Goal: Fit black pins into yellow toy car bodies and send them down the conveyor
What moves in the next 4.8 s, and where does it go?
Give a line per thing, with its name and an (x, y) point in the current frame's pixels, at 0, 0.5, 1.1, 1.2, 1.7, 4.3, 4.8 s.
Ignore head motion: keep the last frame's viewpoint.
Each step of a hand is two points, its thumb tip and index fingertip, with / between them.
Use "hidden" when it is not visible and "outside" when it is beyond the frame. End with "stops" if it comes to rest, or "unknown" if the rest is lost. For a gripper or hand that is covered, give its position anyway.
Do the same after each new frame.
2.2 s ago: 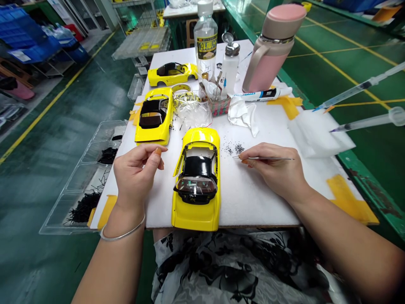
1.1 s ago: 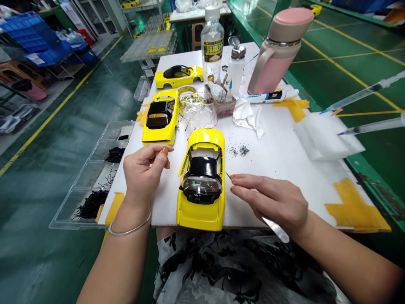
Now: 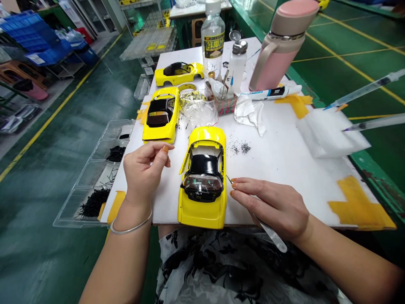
metal tweezers: (259, 220) (275, 204) (236, 202) (238, 201) (241, 210) hidden hidden
right hand: (245, 198)/(230, 199) (255, 191)/(240, 183) (240, 198)/(225, 177) (241, 197)/(226, 175) (243, 200)/(227, 183) outside outside

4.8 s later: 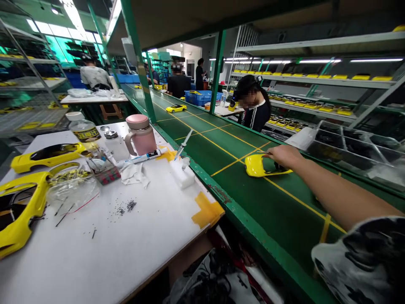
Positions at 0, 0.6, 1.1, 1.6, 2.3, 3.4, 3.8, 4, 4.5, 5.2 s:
yellow toy car body: (266, 165) (172, 231) (84, 262) (86, 263) (87, 262) (82, 261) stops
metal tweezers: hidden (184, 185) (98, 209) (213, 173) hidden (107, 230) (74, 265) (67, 273) (57, 286) (110, 239)
syringe with purple tip: (160, 174) (160, 174) (160, 174) (160, 174) hidden (18, 303) outside outside outside outside
right hand: (263, 156)/(267, 156) (160, 212)/(177, 198) (67, 239)/(87, 222) (191, 173)/(196, 173) unknown

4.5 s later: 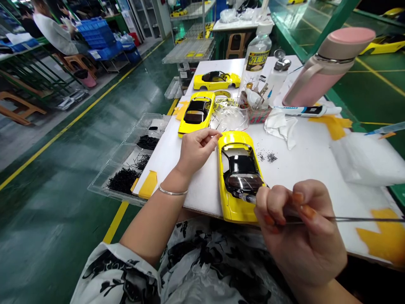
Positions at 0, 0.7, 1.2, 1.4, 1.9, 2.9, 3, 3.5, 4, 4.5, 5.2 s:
metal tweezers: (345, 220) (391, 212) (396, 202) (398, 200) (400, 203) (382, 177) (386, 176) (387, 174) (370, 172) (354, 175) (347, 170)
syringe with purple tip: (251, 198) (286, 198) (286, 195) (287, 195) (286, 196) (301, 173) (302, 172) (302, 172) (297, 173) (295, 176) (315, 169)
right hand: (305, 200)/(301, 210) (362, 196)/(357, 198) (348, 188)/(349, 190) (348, 187)/(349, 191) (349, 186)/(342, 194) (371, 159)/(357, 167) (364, 163)/(355, 168) (357, 164)/(353, 170) (356, 161)/(351, 167) (338, 162)/(338, 167) (326, 159)/(324, 162)

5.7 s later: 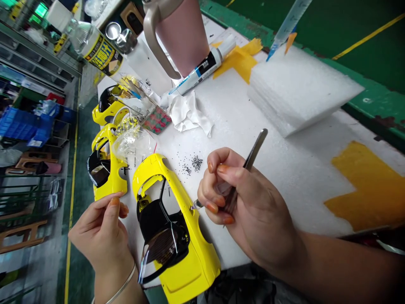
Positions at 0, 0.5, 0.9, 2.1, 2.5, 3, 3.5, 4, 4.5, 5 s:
syringe with purple tip: (197, 204) (197, 204) (199, 205) hidden (330, 47) stops
left hand: (120, 196)/(117, 193) (121, 196)/(117, 192) (121, 197)/(118, 192) (106, 178)/(116, 175) (139, 160)/(131, 158) (73, 235)/(91, 227) outside (134, 275)/(148, 257) (135, 268)/(148, 252) (138, 265)/(130, 234)

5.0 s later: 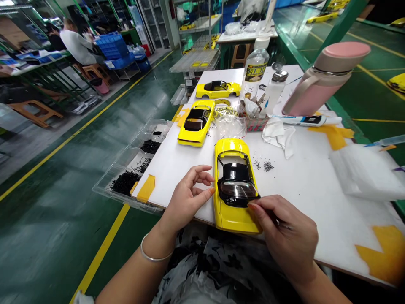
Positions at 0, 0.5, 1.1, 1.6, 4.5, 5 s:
yellow toy car body: (236, 184) (236, 184) (237, 185) (236, 185) (242, 192) (242, 192)
left hand: (215, 188)/(211, 169) (218, 190)/(213, 166) (224, 199)/(223, 161) (224, 200)/(219, 162) (229, 115)/(226, 122) (232, 110)/(228, 115)
right hand: (253, 204)/(252, 210) (250, 202)/(250, 209) (262, 204)/(258, 202) (264, 209)/(251, 206) unknown

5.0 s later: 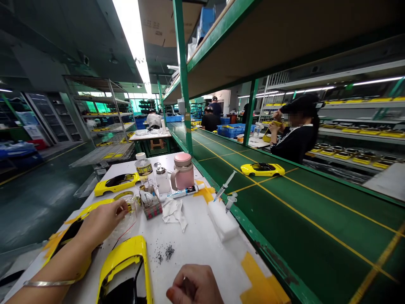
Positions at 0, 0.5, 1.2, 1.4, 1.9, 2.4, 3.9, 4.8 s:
yellow toy car body: (125, 274) (125, 274) (125, 274) (125, 274) outside outside outside outside
metal tweezers: hidden hidden (183, 275) (189, 270) (173, 254) (168, 260) (174, 250) (156, 257)
small yellow plastic part: hidden (94, 266) outside (151, 303) (158, 290) (156, 297) (153, 294) outside
left hand: (125, 208)/(125, 212) (96, 260)/(99, 256) outside outside outside outside/(94, 295) outside outside
right hand: (164, 290)/(180, 300) (163, 290)/outside outside (149, 303)/(154, 300) (163, 287)/(157, 288) (161, 292)/(154, 297) (148, 300)/(154, 281) outside/(137, 300)

